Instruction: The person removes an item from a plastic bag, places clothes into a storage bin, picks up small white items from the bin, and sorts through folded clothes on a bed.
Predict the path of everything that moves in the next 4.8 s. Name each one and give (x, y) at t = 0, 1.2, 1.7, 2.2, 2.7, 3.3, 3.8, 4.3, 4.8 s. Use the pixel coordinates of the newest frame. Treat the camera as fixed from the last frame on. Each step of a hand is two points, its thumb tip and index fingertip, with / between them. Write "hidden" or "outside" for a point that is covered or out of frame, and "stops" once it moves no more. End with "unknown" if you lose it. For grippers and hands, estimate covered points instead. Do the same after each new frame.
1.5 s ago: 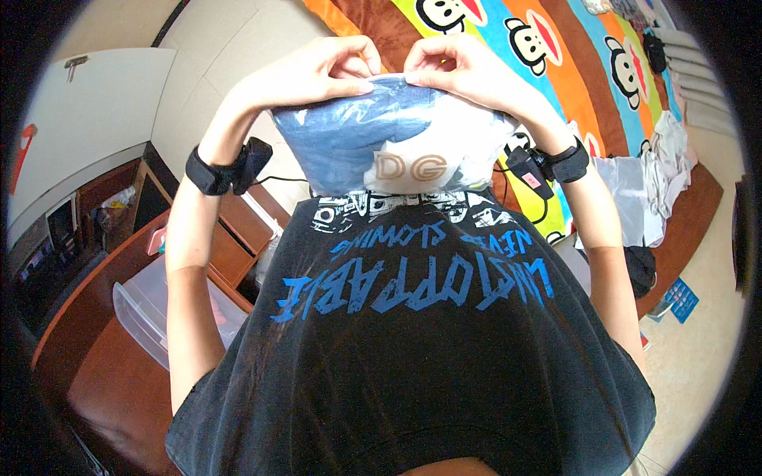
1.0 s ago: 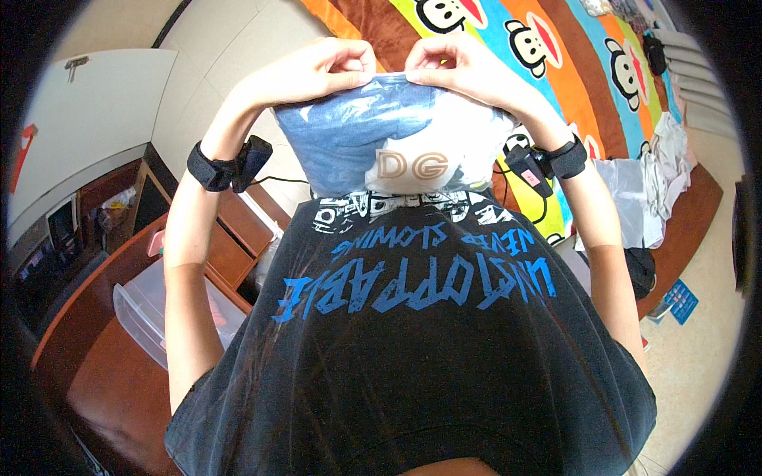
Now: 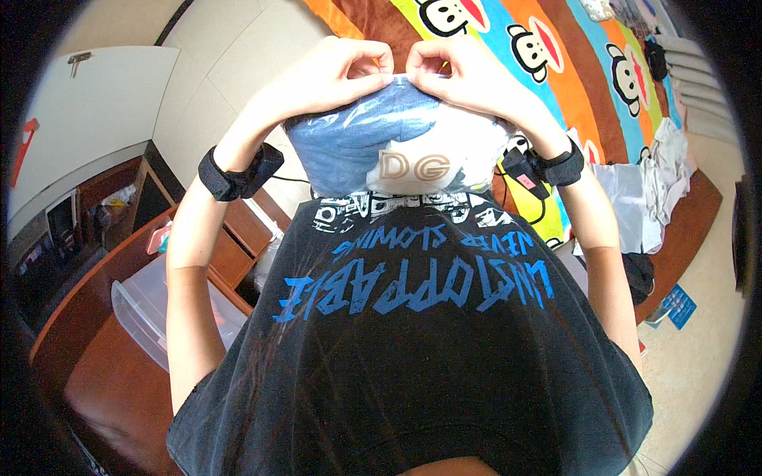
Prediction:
clear plastic bag of folded clothes: (395, 138) (424, 122) (421, 122) (429, 122) (610, 89) hidden hidden hidden hidden
left hand: (389, 82)/(380, 80) (409, 49)/(396, 52) (436, 62)/(421, 54) (411, 48)/(413, 37) (290, 209)/(280, 200) (341, 282)/(347, 282) (305, 294)/(310, 289) (322, 277)/(326, 273) (316, 209)/(321, 208)
right hand: (415, 78)/(416, 76) (449, 65)/(451, 66) (466, 63)/(461, 69) (467, 113)/(461, 78) (633, 121)/(622, 122) (406, 117)/(407, 113) (394, 92)/(404, 91) (353, 103)/(361, 97) (300, 31)/(310, 24)

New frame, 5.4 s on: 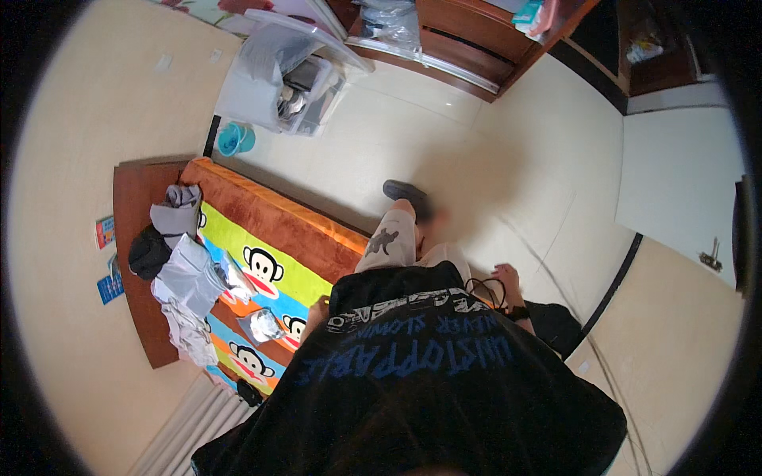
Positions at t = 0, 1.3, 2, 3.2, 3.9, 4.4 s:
left hand: (332, 301)/(327, 297) (312, 251)/(310, 252) (283, 118)/(283, 117) (345, 145)/(341, 145) (317, 164)/(315, 166) (284, 89)/(289, 91)
right hand: (494, 267)/(491, 267) (481, 262)/(483, 261) (395, 212)/(397, 214) (487, 252)/(481, 252) (462, 236)/(459, 237) (440, 185)/(443, 195)

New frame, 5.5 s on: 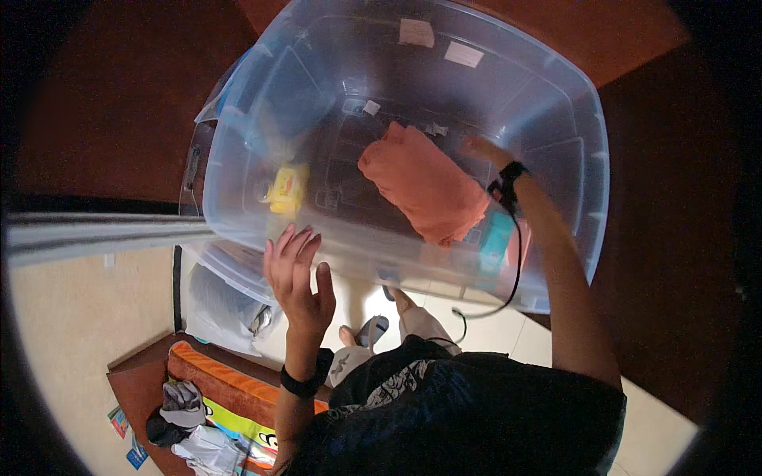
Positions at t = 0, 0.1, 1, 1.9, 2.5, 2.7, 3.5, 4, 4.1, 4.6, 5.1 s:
folded salmon-pink garment: (423, 183) (423, 183) (395, 186) (353, 171) (211, 390) (248, 417) outside outside (296, 460) (285, 456) hidden
large clear plastic storage bin: (405, 161) (405, 153) (393, 155) (454, 167) stops
left hand: (319, 257)/(315, 237) (333, 232)/(334, 211) (307, 251)/(310, 235) (281, 393)/(271, 368) outside outside/(351, 475) outside (309, 436)/(315, 429) (300, 420)/(305, 413) (283, 428)/(283, 419) (312, 383)/(321, 381)
right hand: (459, 143)/(459, 139) (450, 158)/(452, 154) (416, 186)/(412, 190) (465, 234)/(433, 207) (206, 426)/(205, 426) (233, 441)/(236, 443) outside outside (289, 466)/(289, 460) (296, 443)/(296, 441) (354, 428)/(355, 425)

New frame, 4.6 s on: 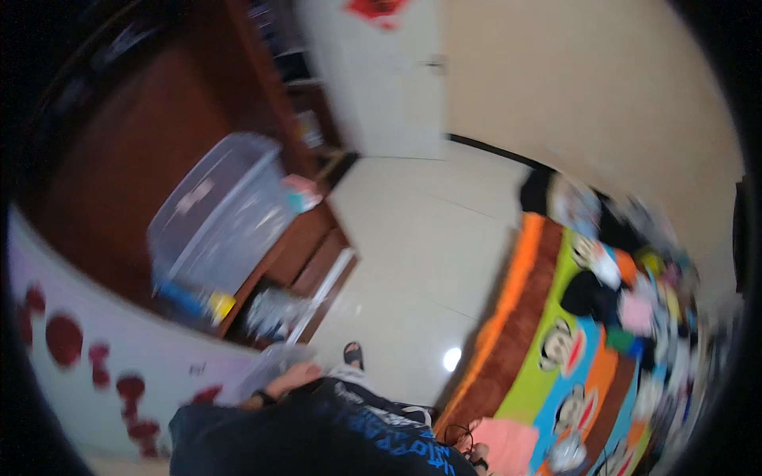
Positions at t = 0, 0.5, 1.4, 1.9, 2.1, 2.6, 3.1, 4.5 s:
large clear plastic storage bin: (223, 217) (223, 217) (220, 223) (226, 234) stops
bunch of small white packets: (227, 237) (227, 237) (227, 237) (227, 237) (227, 237) (233, 223) (234, 234) (241, 247)
left hand: (319, 373)/(318, 372) (210, 265)/(215, 264) (186, 222)/(184, 223) (218, 246)/(208, 250) (221, 244)/(212, 244) (236, 222)/(228, 217) (236, 229)/(234, 231) (242, 243)/(241, 243)
right hand: (480, 426)/(481, 426) (406, 330)/(408, 330) (229, 160)/(232, 159) (236, 176)/(236, 174) stops

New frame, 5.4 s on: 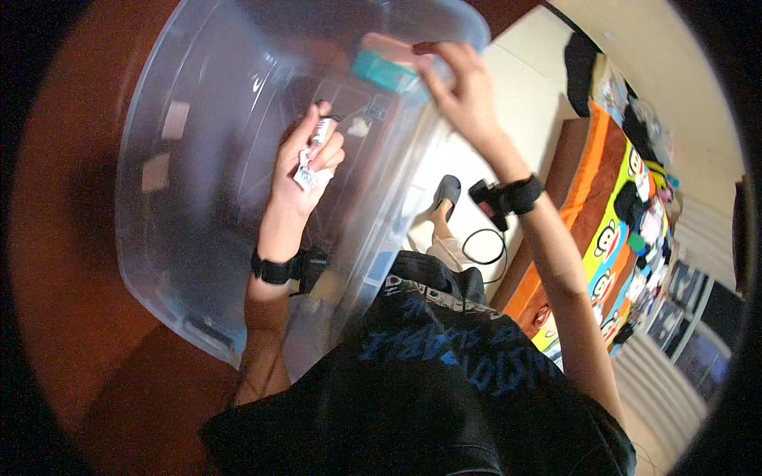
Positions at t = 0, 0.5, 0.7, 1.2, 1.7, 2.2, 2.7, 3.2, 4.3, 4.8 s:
large clear plastic storage bin: (292, 161) (275, 151) stops
bunch of small white packets: (316, 155) (333, 97) (241, 112) (226, 137) (237, 129) (243, 137) (229, 168) (166, 223) (602, 276) (630, 259)
left hand: (309, 108)/(326, 111) (380, 62)/(376, 61) (249, 84)/(243, 91) (214, 120)/(224, 124) (221, 114)/(226, 110) (219, 123)/(236, 125) (197, 160)/(201, 178) (126, 231)/(151, 251) (625, 295)/(634, 290) (648, 272)/(653, 265)
right hand: (424, 70)/(423, 53) (546, 214)/(482, 182) (590, 223)/(550, 202) (589, 226)/(562, 214) (513, 222)/(485, 216) (521, 224)/(505, 214) (307, 187)/(327, 180) (420, 218)/(420, 193) (637, 274)/(638, 271) (648, 260)/(650, 254)

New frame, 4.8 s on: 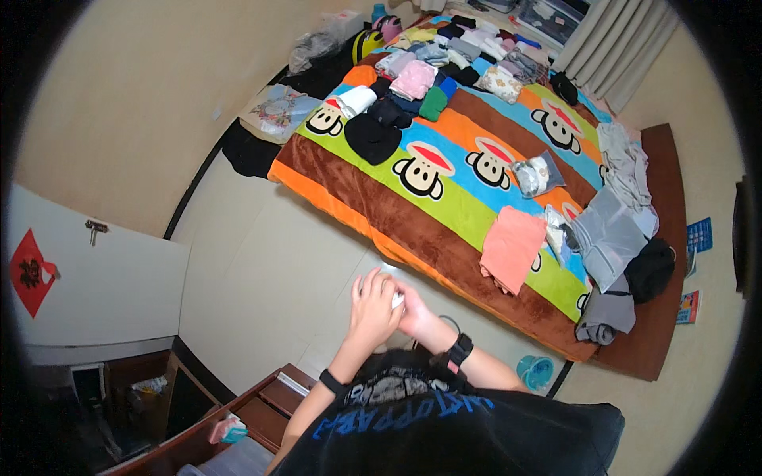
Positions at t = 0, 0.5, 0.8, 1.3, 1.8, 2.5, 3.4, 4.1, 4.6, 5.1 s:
bunch of small white packets: (395, 300) (391, 138) (404, 104) (387, 79) (415, 55) (378, 11) (476, 103) (488, 128) (491, 108) (491, 108)
left hand: (400, 305)/(391, 287) (402, 167)/(400, 146) (372, 127)/(372, 122) (311, 101)/(310, 101) (325, 81)/(327, 84) (374, 38)/(392, 41) (424, 107)/(422, 111) (448, 111)/(451, 105) stops
right hand: (390, 278)/(378, 279) (411, 150)/(401, 157) (414, 113)/(410, 121) (408, 94)/(403, 101) (425, 69)/(420, 76) (380, 34)/(380, 36) (476, 120)/(479, 127) (487, 143)/(489, 143) (504, 85)/(508, 90) (508, 71)/(506, 76)

